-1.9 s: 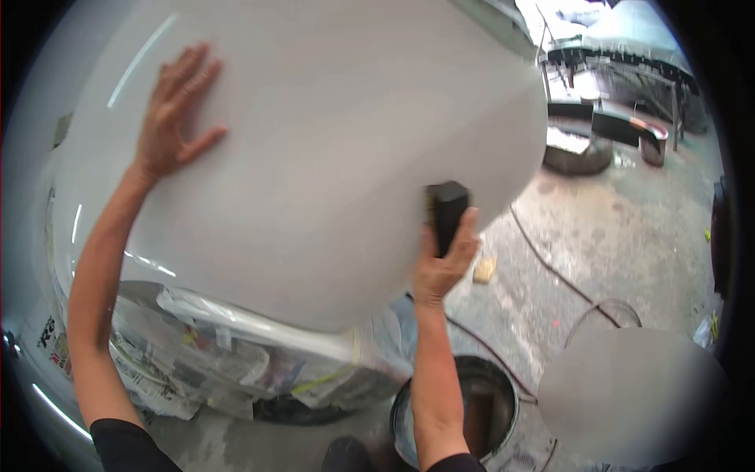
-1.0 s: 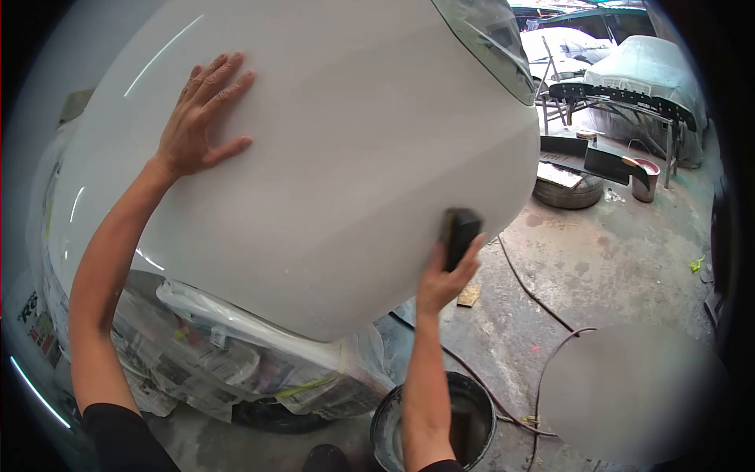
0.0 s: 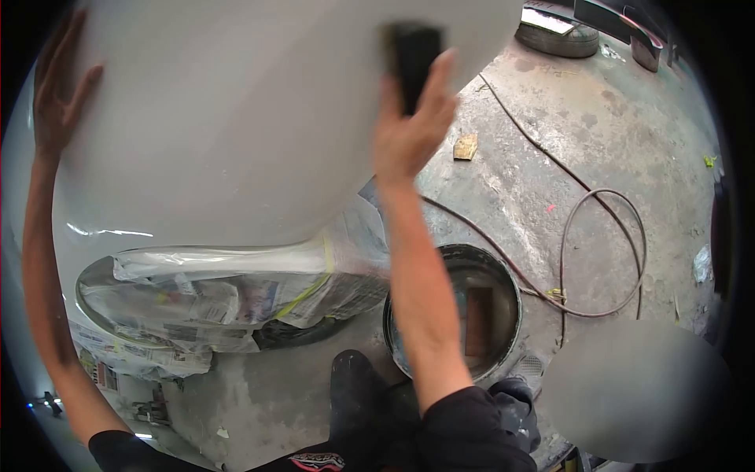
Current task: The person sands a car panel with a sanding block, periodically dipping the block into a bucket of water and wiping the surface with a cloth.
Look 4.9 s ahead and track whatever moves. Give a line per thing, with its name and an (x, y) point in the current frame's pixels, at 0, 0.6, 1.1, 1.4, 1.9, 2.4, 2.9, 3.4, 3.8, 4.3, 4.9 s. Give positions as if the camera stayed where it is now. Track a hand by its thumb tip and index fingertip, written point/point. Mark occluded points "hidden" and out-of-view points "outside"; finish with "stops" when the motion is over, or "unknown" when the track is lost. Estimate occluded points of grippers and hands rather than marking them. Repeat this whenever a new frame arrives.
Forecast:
black sanding block with sandpaper: (413, 61) (323, 200) (364, 175) (453, 103) (423, 138) (408, 157) (427, 133) (458, 104) (375, 173) (410, 142) (413, 125)
right hand: (380, 79)/(443, 54) (331, 205)/(353, 177) (346, 183)/(397, 167) (426, 107)/(478, 107) (396, 148)/(443, 143) (394, 151)/(439, 145) (404, 137)/(451, 135) (434, 107)/(480, 110) (352, 185)/(402, 172) (381, 150)/(437, 144) (369, 148)/(426, 131)

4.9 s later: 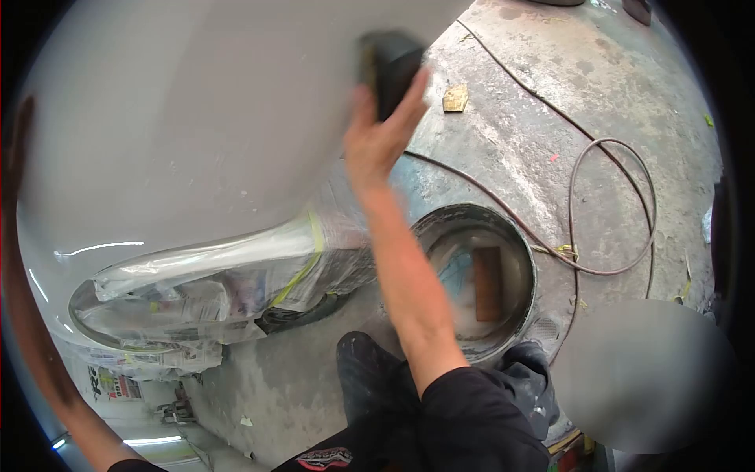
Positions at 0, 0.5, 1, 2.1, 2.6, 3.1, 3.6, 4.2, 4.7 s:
black sanding block with sandpaper: (392, 71) (355, 135) (344, 159) outside (455, 13) (466, 23) (468, 25) (460, 156) (476, 172)
right hand: (341, 105)/(409, 76) (326, 154)/(384, 133) (321, 169)/(376, 146) (393, 8)/outside (420, 20)/(481, 15) (444, 19)/(483, 23) (451, 23)/(491, 28) (457, 153)/(485, 156) (479, 168)/(483, 170)

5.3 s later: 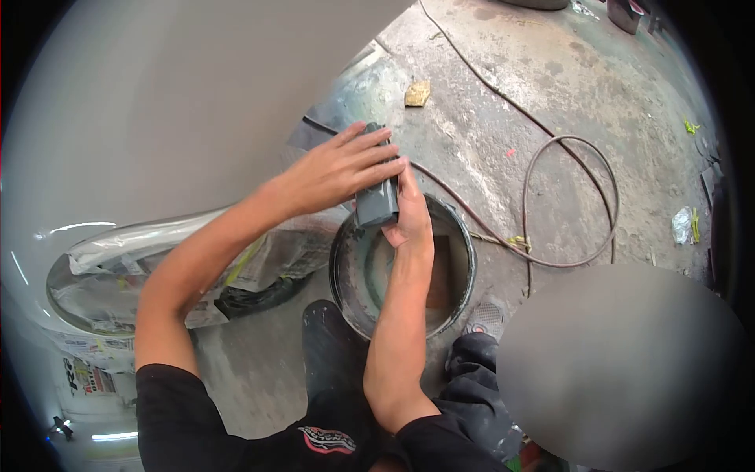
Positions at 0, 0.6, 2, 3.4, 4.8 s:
black sanding block with sandpaper: (376, 183) (369, 155) (408, 165) (446, 156) (246, 110)
blue cloth: (404, 269) (404, 269) (404, 269) (54, 118) hidden
left hand: (353, 182)/(396, 158) (374, 156)/(373, 150) (395, 238)/(393, 228) (89, 111)/(85, 76) unknown
right hand: (412, 158)/(373, 160) (374, 167)/(388, 144) (398, 175)/(429, 154) (451, 156)/(477, 136) (244, 125)/(265, 93)

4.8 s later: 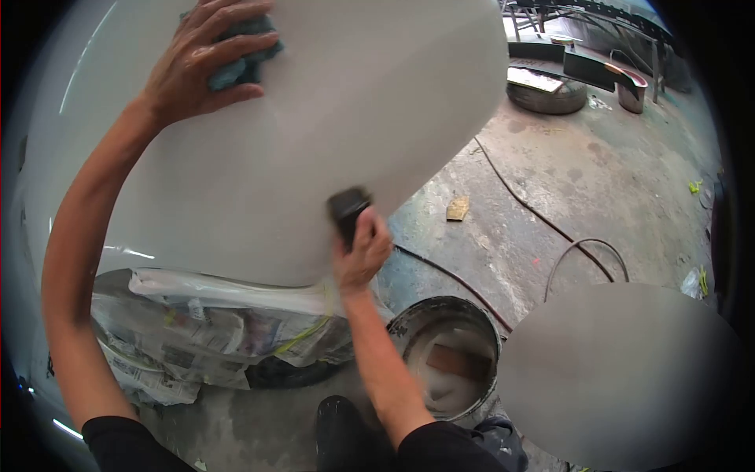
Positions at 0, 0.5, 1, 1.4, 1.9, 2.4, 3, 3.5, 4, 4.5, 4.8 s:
black sanding block with sandpaper: (349, 215) (348, 218) (371, 179) (364, 202) (418, 173) (464, 152) (432, 182) (404, 214) (423, 203) (452, 174) (396, 225)
blue cloth: (239, 50) (237, 48) (234, 50) (233, 48) (231, 49) (229, 51) (225, 49) stops
left hand: (256, 71)/(280, 38) (250, 60)/(275, 38) (253, 70)/(267, 41) (250, 59)/(277, 35) (248, 60)/(275, 35) (247, 57)/(276, 34) (244, 56)/(272, 34) (243, 54)/(273, 33) (239, 55)/(270, 32) stops
right hand: (341, 225)/(370, 207) (339, 224)/(369, 205) (363, 193)/(395, 168) (359, 211)/(389, 191) (401, 182)/(441, 164) (447, 146)/(487, 146) (413, 184)/(456, 182) (395, 205)/(436, 203) (417, 196)/(442, 195) (445, 163)/(472, 165) (396, 212)/(429, 210)

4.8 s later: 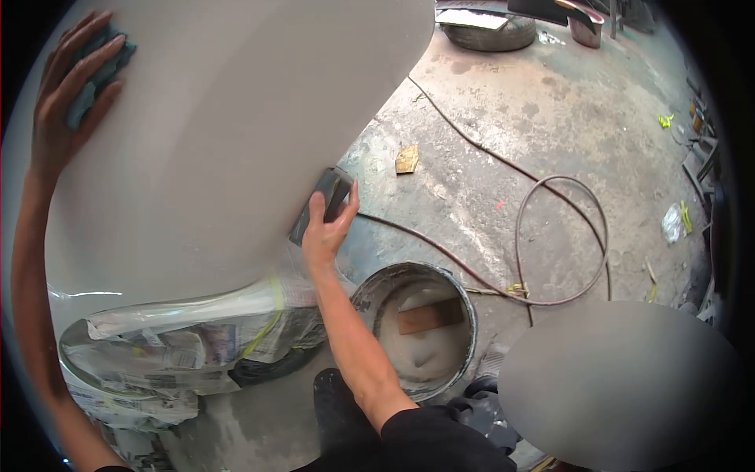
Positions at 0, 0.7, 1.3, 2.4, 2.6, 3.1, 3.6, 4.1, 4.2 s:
black sanding block with sandpaper: (326, 201) (379, 117) (294, 217) (401, 91) (313, 188) (330, 185) (358, 155) (387, 105) (399, 96)
blue cloth: (96, 74) (87, 98) (86, 100) (97, 85) (97, 78) (100, 77) stops
left hand: (101, 76)/(116, 43) (121, 81)/(119, 49) (109, 87)/(109, 56) (108, 86)/(118, 49) (95, 75)/(114, 39) (98, 71)/(116, 35) (96, 75)/(116, 41) stops
right hand: (322, 187)/(362, 175) (361, 115)/(407, 105) (285, 215)/(322, 193) (385, 79)/(428, 73) (298, 187)/(348, 165) (315, 179)/(365, 164) (349, 147)/(382, 142) (365, 106)/(417, 94) (377, 94)/(425, 84)

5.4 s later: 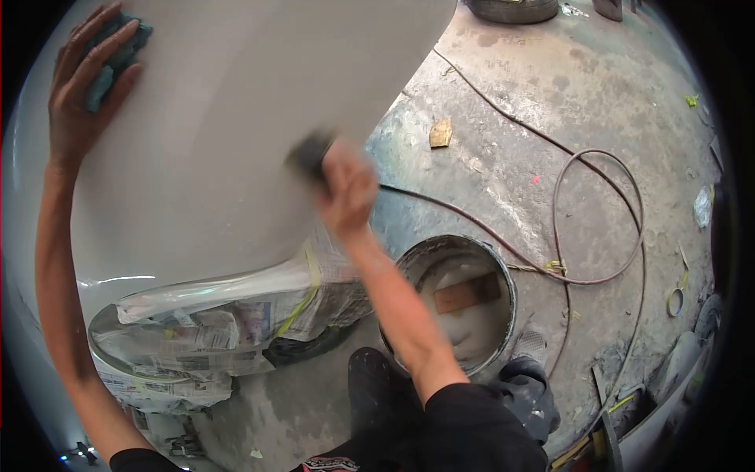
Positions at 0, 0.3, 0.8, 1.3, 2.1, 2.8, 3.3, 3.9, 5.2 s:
black sanding block with sandpaper: (313, 162) (299, 210) (324, 195) (345, 164) (365, 162) (415, 91) (389, 122) (377, 121) (378, 136)
blue cloth: (116, 59) (113, 62) (117, 62) (116, 59) (115, 58) (102, 87) (101, 87) (109, 78) (115, 63)
left hand: (126, 58)/(135, 21) (126, 57)/(134, 22) (125, 57)/(135, 19) (121, 60)/(132, 24) (119, 65)/(132, 28) (144, 67)/(134, 31) (134, 71)/(129, 37) (143, 69)/(135, 33) (112, 63)/(125, 29)
right hand: (323, 171)/(325, 150) (297, 220)/(312, 199) (313, 202)/(343, 180) (327, 173)/(373, 147) (354, 149)/(402, 134) (407, 77)/(445, 75) (369, 126)/(419, 111) (356, 130)/(405, 107) (355, 143)/(407, 127)

